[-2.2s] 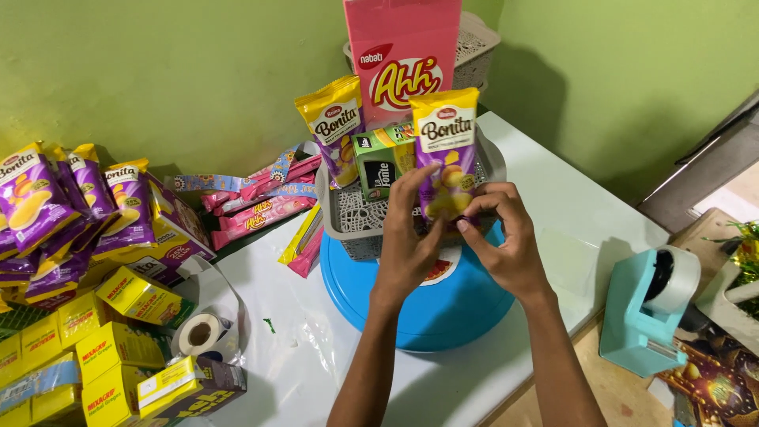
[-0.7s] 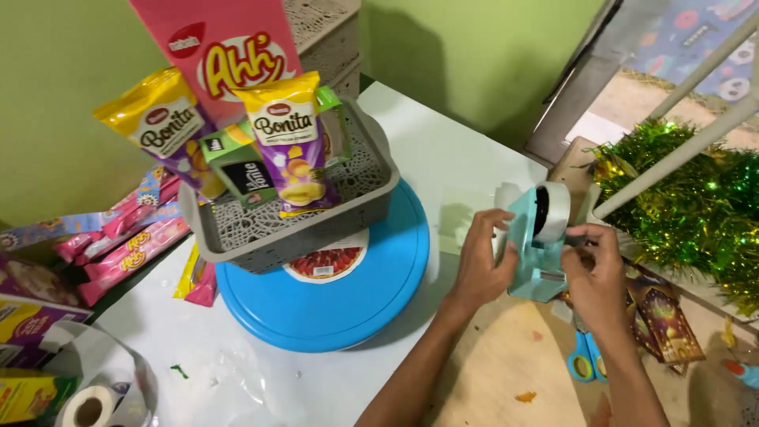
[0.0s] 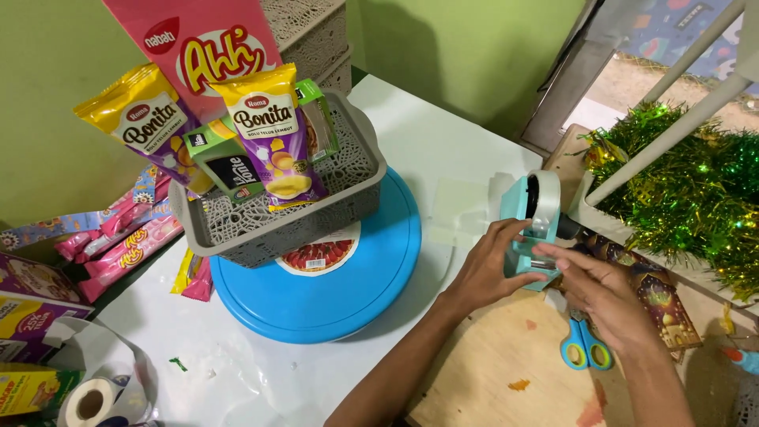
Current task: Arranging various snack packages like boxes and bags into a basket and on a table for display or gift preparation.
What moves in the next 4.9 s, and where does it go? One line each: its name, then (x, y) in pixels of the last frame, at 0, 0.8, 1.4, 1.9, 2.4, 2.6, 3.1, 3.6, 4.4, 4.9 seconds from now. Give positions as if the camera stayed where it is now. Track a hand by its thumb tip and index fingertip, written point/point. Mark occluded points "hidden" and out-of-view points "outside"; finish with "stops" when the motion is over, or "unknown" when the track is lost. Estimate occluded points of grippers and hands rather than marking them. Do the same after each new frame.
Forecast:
purple and yellow Bonita snack bag: (272, 139) (272, 139) (272, 139) (272, 139) (287, 142) (313, 131) (291, 198) (274, 188) (285, 190) (317, 188)
strip of clear tape: hidden (548, 276) (515, 285) (333, 157) hidden hidden hidden (328, 193) hidden hidden
left hand: (543, 281)/(530, 221) (509, 276)/(524, 226) (476, 240)/(493, 219) (285, 195)/(257, 190) (283, 211)/(271, 201) (255, 216)/(229, 199) (302, 245)/(278, 208) (297, 256)/(275, 202) (289, 236)/(299, 218) (324, 238)/(321, 220)
right hand: (560, 265)/(542, 247) (549, 280)/(565, 300) (507, 286)/(524, 295) (323, 160)/(362, 131) (301, 180)/(350, 143) (320, 176)/(388, 145) (311, 191)/(368, 142) (336, 197)/(355, 172) (298, 233)/(317, 150) (336, 187)/(361, 127)

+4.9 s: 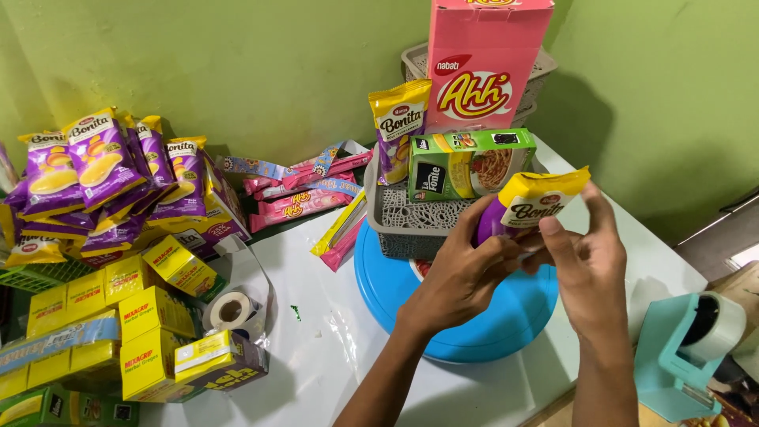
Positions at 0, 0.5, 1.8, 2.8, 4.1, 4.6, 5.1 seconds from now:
purple and yellow Bonita snack bag: (524, 216) (540, 220) (520, 217) (529, 219) (540, 225) (545, 234) (551, 231)
left hand: (514, 260)/(524, 244) (540, 293)/(536, 288) (483, 231)/(461, 235) (489, 230)/(464, 231) (492, 238)/(471, 240) (491, 240)/(476, 244) (494, 241)/(478, 245)
right hand: (547, 221)/(575, 178) (542, 233)/(539, 230) (509, 221)/(520, 190) (493, 237)/(528, 183) (500, 243)/(543, 187) (506, 236)/(551, 199) (502, 241)/(548, 190)

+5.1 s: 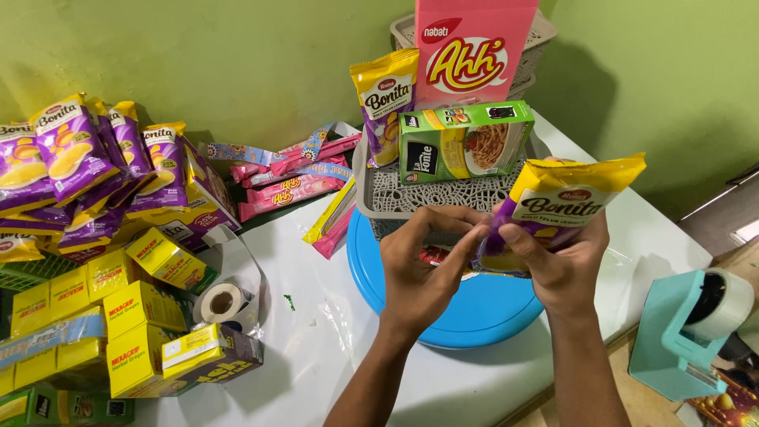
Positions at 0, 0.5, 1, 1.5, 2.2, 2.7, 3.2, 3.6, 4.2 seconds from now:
purple and yellow Bonita snack bag: (550, 216) (614, 194) (560, 166) (528, 190) (533, 193) (521, 196) (523, 193) (525, 190) (542, 183)
left hand: (488, 228)/(471, 234) (482, 245)/(475, 214) (445, 208)/(423, 181) (449, 209)/(430, 183) (434, 203)/(418, 180) (395, 183)/(375, 167) (401, 175)/(376, 161) (398, 178)/(385, 170) (399, 178)/(369, 165)
right hand: (498, 227)/(547, 170) (578, 201)/(622, 159) (550, 149)/(547, 141) (506, 181)/(520, 164) (506, 184)/(518, 165) (499, 187)/(510, 167) (502, 179)/(508, 166) (505, 171)/(507, 163) (536, 162)/(530, 158)

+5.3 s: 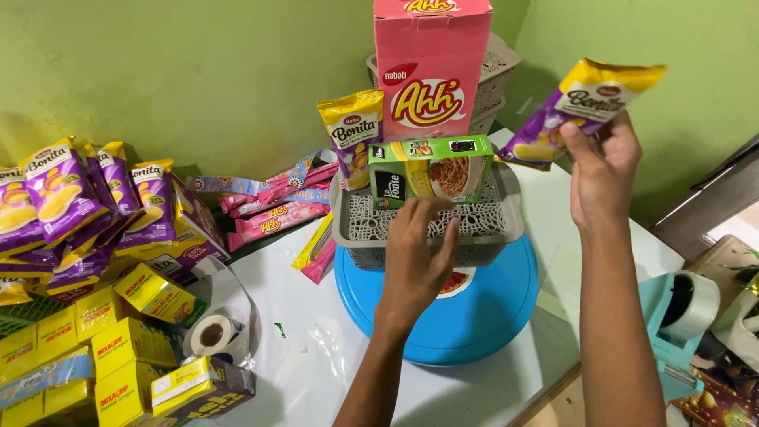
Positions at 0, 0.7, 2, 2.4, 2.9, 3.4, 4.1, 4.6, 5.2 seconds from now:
purple and yellow Bonita snack bag: (575, 114) (526, 106) (500, 123) stops
left hand: (460, 221)/(453, 208) (478, 128)/(477, 119) (455, 131)/(450, 133) (451, 132)/(449, 137) (449, 131)/(442, 135) (458, 126)/(439, 121) (460, 124)/(437, 119) (445, 129)/(438, 119) (455, 122)/(435, 119)
right hand: (564, 124)/(587, 98) (507, 119)/(521, 91) (486, 130)/(507, 115) (498, 125)/(504, 115) stops

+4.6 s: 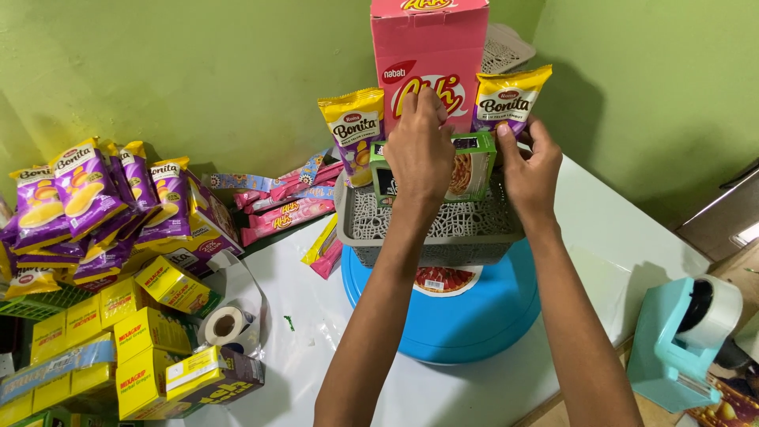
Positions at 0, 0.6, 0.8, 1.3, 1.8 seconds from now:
left hand: (449, 127)/(441, 117) (459, 119)/(438, 117) (442, 124)/(438, 119) (438, 238)/(438, 230) (446, 251)/(447, 240)
right hand: (500, 123)/(507, 113) (501, 123)/(507, 111) (496, 128)/(509, 110) (470, 217)/(480, 224) (453, 256)/(446, 232)

